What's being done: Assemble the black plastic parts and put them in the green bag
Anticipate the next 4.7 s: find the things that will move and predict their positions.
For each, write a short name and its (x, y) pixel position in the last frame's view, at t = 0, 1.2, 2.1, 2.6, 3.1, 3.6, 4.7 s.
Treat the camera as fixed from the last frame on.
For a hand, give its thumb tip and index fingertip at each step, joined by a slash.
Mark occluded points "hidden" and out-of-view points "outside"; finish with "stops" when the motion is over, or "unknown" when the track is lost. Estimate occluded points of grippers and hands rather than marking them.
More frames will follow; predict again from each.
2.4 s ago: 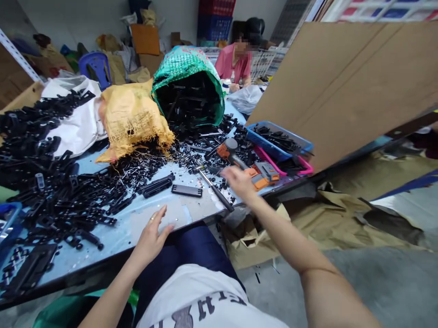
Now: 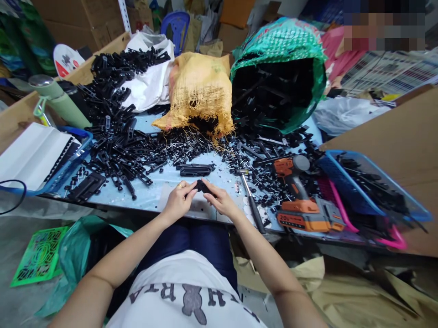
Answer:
black plastic channel piece: (205, 188) (186, 195) (182, 199) (193, 196) stops
short black plastic link: (193, 189) hidden (191, 205) (184, 206) (184, 206) (184, 206) (186, 210)
long black plastic strip: hidden (252, 139) (215, 205) (216, 207) (221, 206) (221, 206) (218, 207)
left hand: (196, 191)/(199, 182) (193, 197)/(199, 191) (204, 211)/(202, 199) (194, 156)/(193, 156) (181, 161)/(181, 161) (193, 159)/(194, 157) (185, 202)/(188, 193)
right hand: (205, 195)/(200, 180) (252, 149)/(256, 146) (213, 209)/(217, 204) (219, 204)/(221, 200) (224, 160)/(221, 160) (212, 192)/(216, 196) (210, 209)/(207, 198)

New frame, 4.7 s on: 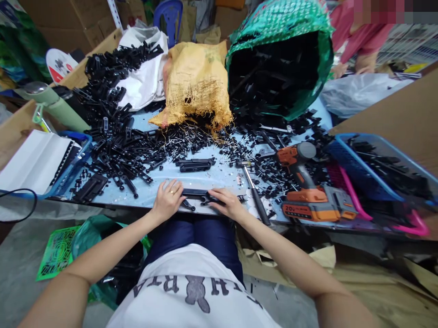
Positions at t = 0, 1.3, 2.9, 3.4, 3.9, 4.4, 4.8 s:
black plastic channel piece: (193, 193) (190, 200) (219, 254) (188, 166) (183, 167) stops
short black plastic link: (187, 205) (184, 205) (218, 252) hidden hidden hidden hidden
long black plastic strip: (218, 200) (202, 208) (239, 261) hidden hidden hidden hidden
black plastic channel piece: hidden hidden hidden hidden (198, 123) (228, 156) (222, 158)
short black plastic link: hidden hidden hidden hidden (149, 133) (177, 174) (189, 192)
left hand: (185, 197)/(188, 188) (188, 194)/(178, 198) (207, 265)/(221, 234) (199, 178)/(200, 164) (153, 142)/(160, 140) (180, 178)/(182, 168) (189, 196)/(192, 188)
right hand: (211, 203)/(207, 192) (205, 204)/(218, 204) (214, 223)/(193, 216) (199, 120)/(201, 120) (202, 130)/(207, 127) (236, 164)/(237, 166) (224, 161)/(226, 157)

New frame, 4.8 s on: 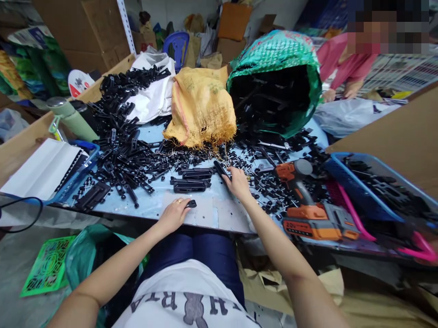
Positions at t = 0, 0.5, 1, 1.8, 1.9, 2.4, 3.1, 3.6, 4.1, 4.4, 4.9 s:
black plastic channel piece: (222, 171) (261, 142) (217, 201) (208, 195) (206, 190) (206, 187) (207, 183) (212, 187) (204, 188) stops
short black plastic link: (190, 204) (190, 207) (194, 194) (195, 189) (196, 188) (197, 187) (196, 180) (200, 188) stops
left hand: (189, 209)/(192, 201) (189, 211)/(192, 204) (193, 199)/(195, 192) (195, 193)/(198, 183) (196, 194)/(199, 184) (197, 190)/(200, 178) (196, 181)/(200, 178) (199, 194)/(201, 181) (197, 193)/(200, 177) (193, 196)/(199, 183) (195, 190)/(200, 178)
right hand: (224, 175)/(226, 171) (269, 147)/(263, 145) (218, 204)/(217, 194) (209, 192)/(203, 180) (206, 195)/(200, 182) (207, 194)/(205, 177) (209, 191)/(207, 174) (214, 195)/(210, 177) (205, 198)/(210, 176) (202, 205)/(206, 183) (201, 198)/(205, 180)

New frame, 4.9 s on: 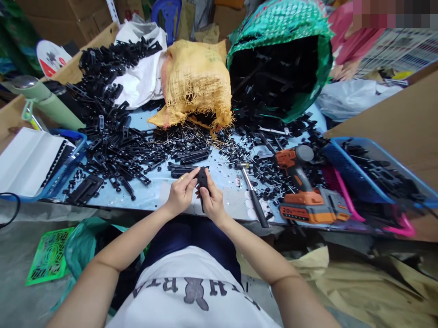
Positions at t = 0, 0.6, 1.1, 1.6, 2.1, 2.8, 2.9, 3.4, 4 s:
black plastic channel piece: (203, 182) (200, 197) (185, 193) (186, 196) (184, 196) (194, 194) stops
short black plastic link: (197, 179) hidden hidden hidden hidden (185, 203) stops
long black plastic strip: hidden (277, 142) (212, 194) (211, 207) (210, 203) (223, 202) stops
left hand: (195, 182)/(199, 170) (198, 197)/(209, 194) (201, 196)/(203, 189) (209, 217)/(203, 194) (206, 210)/(201, 196) (196, 146)/(197, 145) (196, 145)/(196, 145) (178, 186)/(177, 186) (181, 189)/(180, 184)
right hand: (201, 190)/(205, 171) (264, 141)/(274, 132) (223, 185)/(221, 181) (214, 209)/(217, 204) (215, 207)/(217, 203) (222, 192)/(221, 189) (226, 173)/(224, 170) (224, 161)/(222, 158) (213, 195)/(214, 194)

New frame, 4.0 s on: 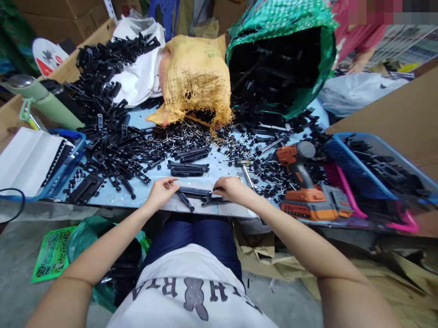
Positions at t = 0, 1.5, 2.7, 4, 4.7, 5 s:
black plastic channel piece: (195, 191) (217, 240) (183, 175) stops
short black plastic link: (185, 200) (208, 237) hidden hidden hidden hidden
long black plastic strip: (220, 200) (230, 243) hidden hidden hidden hidden
black plastic channel piece: hidden hidden (203, 118) (216, 183) (209, 191) (206, 185)
short black plastic link: hidden hidden (154, 157) (191, 194) (193, 186) (197, 184)
left hand: (180, 186)/(179, 181) (205, 222)/(200, 224) (149, 156)/(153, 154) (186, 198)/(191, 192) (197, 188)/(199, 178) (197, 187)/(199, 174)
right hand: (213, 192)/(213, 191) (237, 233)/(232, 231) (207, 124)/(214, 121) (214, 184)/(223, 173) (208, 188)/(203, 176) (206, 192)/(203, 174)

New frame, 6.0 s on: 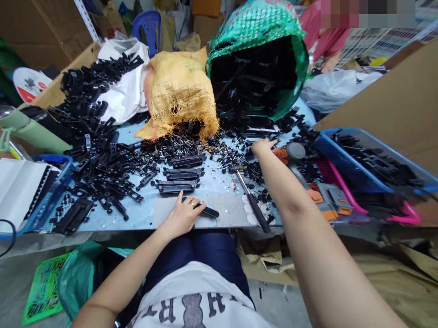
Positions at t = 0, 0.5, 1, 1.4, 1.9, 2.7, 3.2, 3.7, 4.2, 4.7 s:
black plastic channel piece: (202, 209) (188, 205) (187, 208) (188, 208) (201, 205) (201, 205) (201, 205) (190, 205) stops
short black plastic link: hidden hidden hidden hidden (188, 221) (188, 221) (188, 221) (188, 221) (182, 216) (180, 216)
long black plastic strip: (253, 153) (213, 221) (218, 215) (220, 216) (220, 218) (224, 219) stops
left hand: (192, 214)/(206, 206) (205, 211)/(203, 200) (208, 220)/(201, 205) (206, 215)/(201, 203) (227, 175)/(230, 174) (211, 175)/(211, 171) (221, 175)/(222, 174) (168, 201)/(170, 198) (173, 202)/(175, 198) (177, 209)/(175, 202)
right hand: (253, 146)/(254, 146) (218, 221)/(222, 214) (216, 217)/(220, 211) (214, 213)/(218, 207) (219, 214)/(223, 209) (241, 183)/(240, 185) (228, 198)/(227, 200) (210, 205)/(208, 206) (204, 204)/(206, 203) (179, 210)/(171, 199)

